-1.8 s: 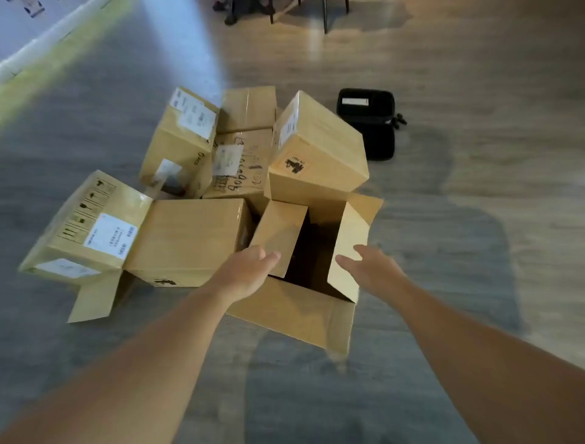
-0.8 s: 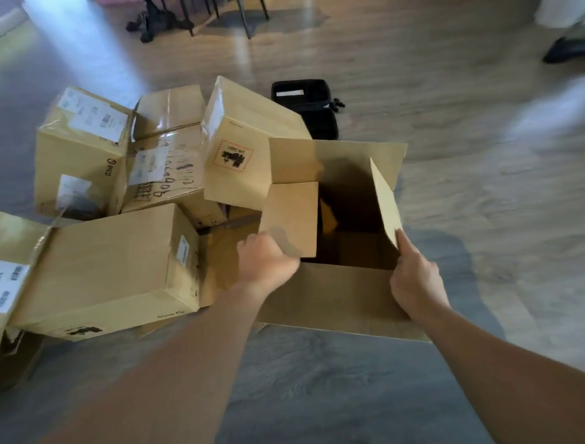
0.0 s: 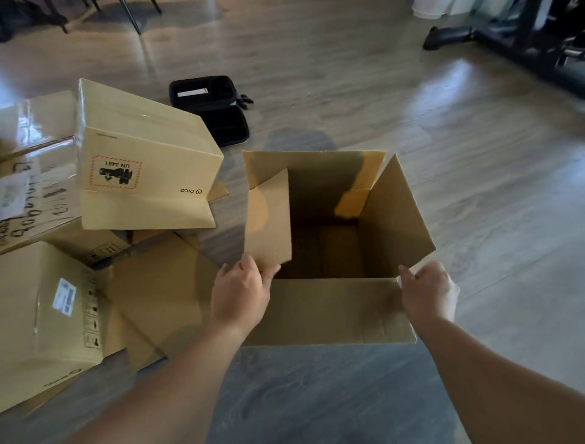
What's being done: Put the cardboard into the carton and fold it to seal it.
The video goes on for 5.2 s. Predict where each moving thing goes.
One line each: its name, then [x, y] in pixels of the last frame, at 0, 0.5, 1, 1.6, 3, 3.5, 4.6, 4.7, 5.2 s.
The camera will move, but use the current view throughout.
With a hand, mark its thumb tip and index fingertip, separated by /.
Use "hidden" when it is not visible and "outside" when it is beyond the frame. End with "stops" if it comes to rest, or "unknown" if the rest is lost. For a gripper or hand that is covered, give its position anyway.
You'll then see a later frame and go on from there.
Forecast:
brown PICO carton: [327, 243] [307, 226] [317, 226] [318, 226] [326, 219] stops
flat folded cardboard: [163, 293] [163, 293] [163, 293] [163, 293] [172, 291] [168, 302] [227, 241] [251, 240] [316, 240]
left hand: [278, 265]/[256, 271] [232, 250]/[236, 276] [254, 247]/[251, 237] [265, 259]/[242, 241] [147, 346]/[148, 363] [120, 367]/[119, 370] [228, 298]/[215, 312] [259, 294]/[246, 302] [358, 295]/[349, 296]
right hand: [409, 266]/[414, 282] [357, 271]/[365, 248] [370, 265]/[389, 244] [363, 261]/[383, 243] [206, 327]/[220, 304] [211, 302]/[215, 301] [281, 233]/[287, 229] [306, 233]/[311, 223] [383, 251]/[383, 256]

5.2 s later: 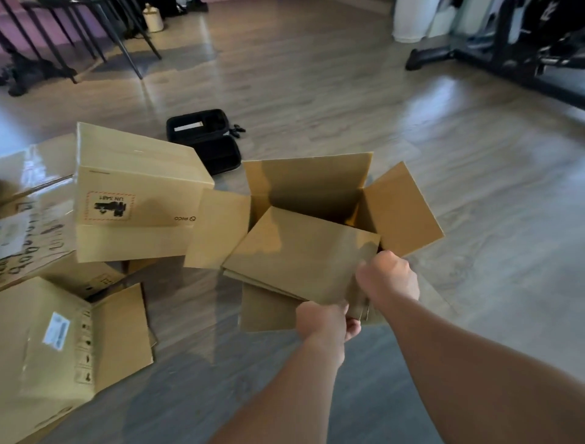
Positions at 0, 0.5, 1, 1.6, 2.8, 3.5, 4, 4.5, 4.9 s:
brown PICO carton: [315, 233] [315, 233] [315, 233] [315, 233] [298, 277] [279, 292] [291, 284] [290, 284] [283, 278]
flat folded cardboard: [303, 258] [304, 250] [310, 246] [305, 227] [277, 291] stops
left hand: [347, 312]/[339, 313] [290, 270]/[274, 275] [258, 266]/[250, 263] [274, 270]/[264, 265] [231, 285]/[222, 293] [193, 299]/[156, 273] [224, 279]/[217, 252] [230, 295]/[227, 273] [217, 307]/[221, 298]
right hand: [370, 264]/[371, 270] [367, 266]/[360, 268] [365, 268]/[359, 263] [342, 246]/[346, 235] [351, 290]/[357, 296] [328, 253]/[332, 213] [343, 253]/[349, 227] [340, 246]/[353, 231] [309, 233]/[311, 234]

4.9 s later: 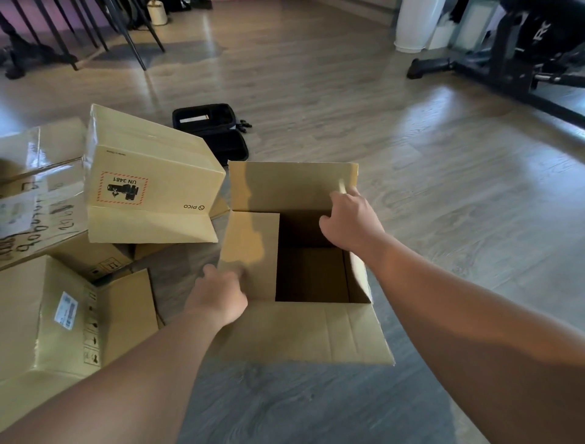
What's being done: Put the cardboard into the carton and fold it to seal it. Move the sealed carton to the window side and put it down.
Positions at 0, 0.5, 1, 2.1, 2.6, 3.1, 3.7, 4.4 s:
brown PICO carton: [297, 265] [293, 262] [293, 255] [299, 245] [300, 255] [298, 259] [220, 221] hidden
left hand: [235, 290]/[238, 282] [222, 285]/[232, 269] [194, 246]/[196, 261] [250, 262]/[238, 258] [253, 260]/[226, 218] [253, 254]/[243, 229] [151, 231]/[149, 209] unknown
right hand: [328, 220]/[330, 221] [371, 302]/[343, 267] [352, 295]/[352, 273] [331, 187]/[334, 154] [339, 218]/[342, 187] [339, 247]/[343, 230] [263, 199]/[270, 178] unknown

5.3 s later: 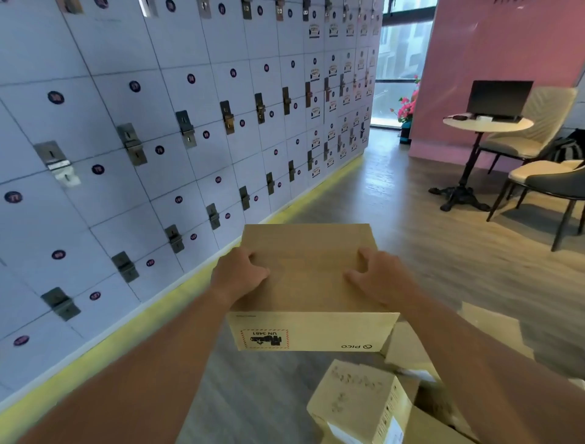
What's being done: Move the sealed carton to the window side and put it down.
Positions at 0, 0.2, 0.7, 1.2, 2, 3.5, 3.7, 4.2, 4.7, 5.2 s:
brown PICO carton: [311, 284] [302, 228] [298, 165] [330, 130] [360, 102] [394, 83] [397, 81] [394, 80] [391, 80] [384, 83]
left hand: [266, 267]/[256, 250] [266, 217]/[257, 205] [281, 155]/[277, 149] [316, 127]/[314, 126] [351, 101]/[350, 101] [386, 82]/[385, 81] [389, 81]/[387, 81] [386, 80]/[385, 81] [382, 81]/[382, 81] [378, 84]/[376, 84]
right hand: [345, 266]/[358, 254] [333, 216]/[343, 210] [321, 161]/[330, 159] [347, 129]/[354, 130] [373, 102]/[379, 102] [402, 83]/[406, 82] [404, 81]/[407, 81] [400, 80]/[402, 81] [396, 80]/[398, 81] [390, 84]/[391, 85]

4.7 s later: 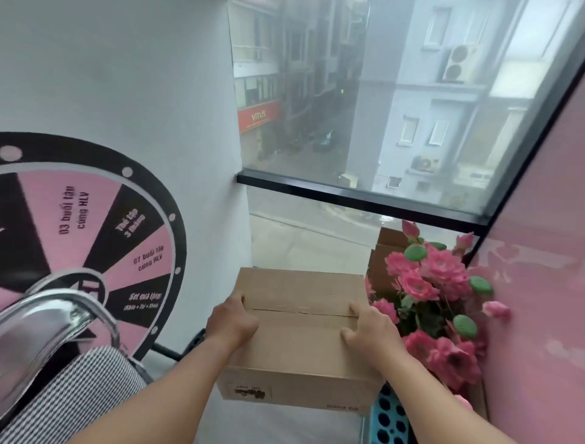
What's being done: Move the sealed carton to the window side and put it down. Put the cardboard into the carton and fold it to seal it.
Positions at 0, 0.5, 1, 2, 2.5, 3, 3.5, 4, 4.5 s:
brown PICO carton: [300, 337] [278, 240] [264, 255] [262, 280] [262, 271] [262, 271] hidden hidden hidden
left hand: [246, 315]/[247, 303] [252, 238]/[248, 233] [244, 252]/[243, 245] [244, 279]/[245, 272] [253, 258]/[252, 258] [292, 211]/[288, 213] [341, 208]/[335, 214] [432, 371]/[427, 370] outside
right hand: [340, 323]/[344, 307] [302, 245]/[307, 239] [281, 266]/[286, 258] [272, 293]/[278, 285] [282, 274]/[288, 271] [303, 220]/[315, 224] [349, 223]/[363, 237] [428, 425]/outside outside

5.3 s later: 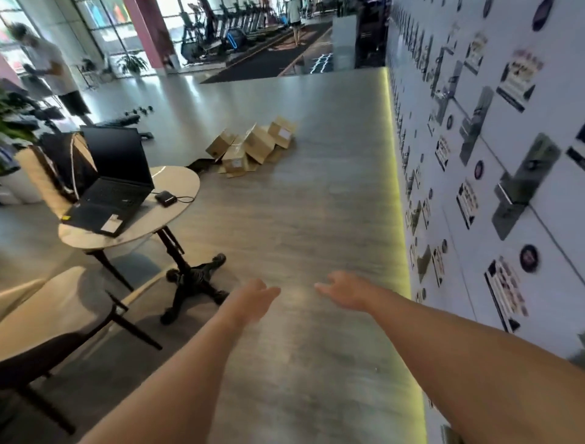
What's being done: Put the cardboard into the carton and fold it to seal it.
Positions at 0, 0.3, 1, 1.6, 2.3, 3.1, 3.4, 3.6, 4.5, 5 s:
left hand: [277, 286]/[268, 294] [277, 218]/[269, 229] [295, 139]/[290, 149] [299, 102]/[295, 111] [302, 80]/[298, 87] [294, 71]/[292, 76] [291, 70]/[289, 76] [288, 72]/[286, 77] [276, 112]/[276, 117] [271, 120]/[271, 124]
right hand: [315, 285]/[329, 279] [302, 218]/[316, 216] [310, 138]/[319, 141] [310, 100]/[317, 105] [311, 79]/[316, 84] [304, 68]/[307, 71] [299, 67]/[300, 72] [294, 68]/[295, 73] [278, 106]/[277, 110] [276, 115]/[276, 117]

